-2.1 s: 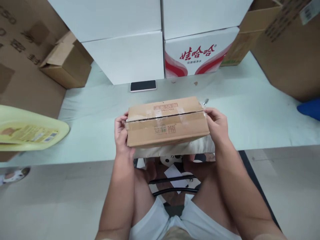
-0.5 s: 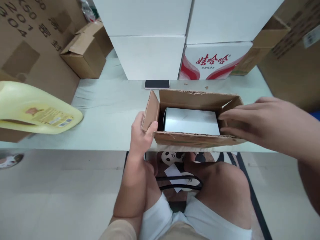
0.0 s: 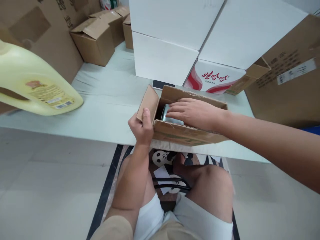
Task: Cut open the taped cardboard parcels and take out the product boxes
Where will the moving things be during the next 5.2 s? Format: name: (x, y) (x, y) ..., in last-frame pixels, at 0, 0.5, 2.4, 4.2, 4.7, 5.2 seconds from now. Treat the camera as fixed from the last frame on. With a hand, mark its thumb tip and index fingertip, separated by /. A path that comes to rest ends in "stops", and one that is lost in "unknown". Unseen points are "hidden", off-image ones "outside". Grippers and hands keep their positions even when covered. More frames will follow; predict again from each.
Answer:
cardboard parcel with green print: (186, 123) (181, 124) (139, 98) stops
light blue and white product box: (174, 116) (171, 117) (211, 116) (247, 56) (230, 97) (246, 107)
left hand: (146, 108)/(150, 118) (140, 110)/(146, 118) (184, 137)/(163, 125) (238, 68)/(238, 28) (202, 117)/(199, 112) (198, 130)/(188, 133)
right hand: (176, 118)/(164, 119) (175, 116)/(169, 119) (223, 126)/(235, 112) unknown

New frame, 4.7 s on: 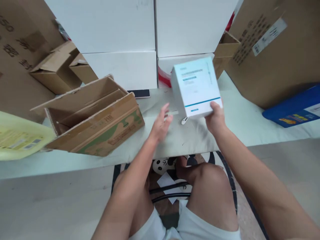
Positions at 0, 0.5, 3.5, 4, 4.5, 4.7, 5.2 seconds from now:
cardboard parcel with green print: (95, 120) (95, 120) (233, 93) (227, 74) (222, 64) (219, 59) (219, 59)
light blue and white product box: (196, 88) (223, 91) (208, 73) hidden hidden hidden hidden
left hand: (171, 118)/(171, 113) (176, 132)/(166, 138) (176, 136)/(166, 141) (175, 134)/(164, 137) (175, 132)/(165, 135) (174, 132)/(164, 136) (150, 126)/(141, 136)
right hand: (217, 101)/(217, 94) (235, 91)/(240, 95) (260, 109)/(261, 104) (249, 84)/(248, 79) (241, 64)/(227, 68) (209, 64)/(202, 73) (134, 92)/(135, 96)

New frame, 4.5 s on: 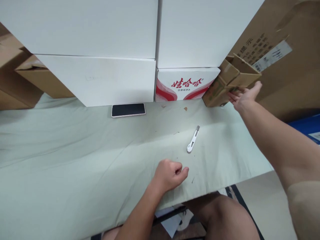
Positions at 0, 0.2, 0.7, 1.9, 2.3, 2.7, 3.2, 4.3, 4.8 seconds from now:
white utility knife: (193, 139) (193, 139) (193, 139) (193, 139) (193, 139) (195, 139) (227, 135) (209, 180) (273, 168)
narrow plain cardboard parcel: (45, 78) (45, 78) (45, 78) (20, 140) (126, 165) (164, 162) (164, 164) (166, 169) (172, 171)
left hand: (186, 169)/(173, 176) (185, 170)/(173, 178) (156, 172)/(142, 187) outside/(24, 201) (85, 174)/(84, 153) (134, 170)/(123, 145) (132, 171)/(124, 156) (141, 179)/(137, 154) (142, 177)/(137, 155)
right hand: (256, 85)/(235, 86) (218, 81)/(208, 88) (128, 113)/(128, 116) (55, 147)/(44, 125) (170, 174)/(161, 147) (196, 150)/(190, 139) (227, 141)/(221, 135) (202, 178)/(208, 184) (276, 171)/(269, 169)

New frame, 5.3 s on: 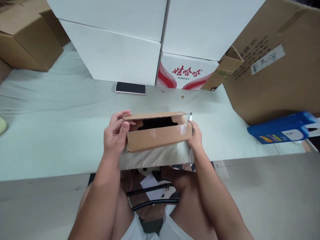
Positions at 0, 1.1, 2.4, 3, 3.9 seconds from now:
narrow plain cardboard parcel: (158, 131) (161, 140) (76, 110) (86, 104) (86, 104)
yellow snack box: hidden (151, 139) (175, 111) (165, 127) (184, 20)
left hand: (127, 123)/(132, 128) (129, 128)/(123, 129) (29, 127)/(45, 131) (150, 129)/(150, 127) outside
right hand: (187, 130)/(186, 122) (184, 145)/(185, 148) (189, 122)/(193, 120) (178, 135)/(180, 134) (209, 28)/(209, 38)

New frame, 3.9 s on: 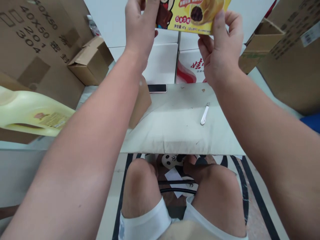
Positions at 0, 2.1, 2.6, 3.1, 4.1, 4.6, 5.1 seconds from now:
narrow plain cardboard parcel: (141, 101) (141, 101) (123, 109) (264, 94) (249, 66) (245, 67) (245, 67)
yellow snack box: (193, 13) (230, 73) (230, 73) (230, 73) hidden hidden hidden
left hand: outside/(157, 8) (175, 118)/(167, 125) (168, 124)/(164, 133) (179, 127)/(171, 133) (186, 120)/(177, 124) (183, 119)/(175, 124) (159, 119)/(152, 128)
right hand: (217, 12)/(218, 21) (179, 68)/(178, 66) (141, 94)/(145, 92) (294, 113)/(287, 109) (267, 71)/(264, 74) (237, 78)/(231, 83) (128, 91)/(127, 90)

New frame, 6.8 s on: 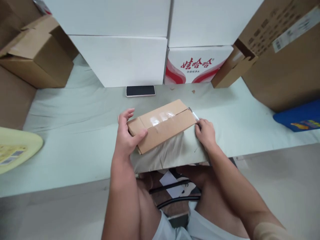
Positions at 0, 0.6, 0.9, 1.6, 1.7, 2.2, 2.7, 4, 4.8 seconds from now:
white utility knife: (195, 117) (233, 126) (247, 133) (213, 152) (209, 151) (221, 146) (216, 143) (205, 116) (205, 116)
plain taped cardboard parcel: (162, 125) (174, 133) (177, 134) (177, 133) (177, 133) (176, 134) (173, 134) (175, 134) (182, 137)
left hand: (146, 129)/(133, 110) (159, 137)/(144, 115) (161, 136)/(150, 116) (164, 136)/(153, 120) (164, 136)/(152, 121) (159, 137)/(152, 122) (159, 135)/(151, 122) (151, 125)/(140, 122) (149, 137)/(151, 143)
right hand: (196, 126)/(194, 124) (227, 127)/(227, 117) (244, 127)/(232, 122) (181, 145)/(185, 147) (180, 143)/(183, 147) (197, 134)/(197, 144) (194, 135)/(194, 141) (205, 127)/(202, 119) (224, 140)/(203, 140)

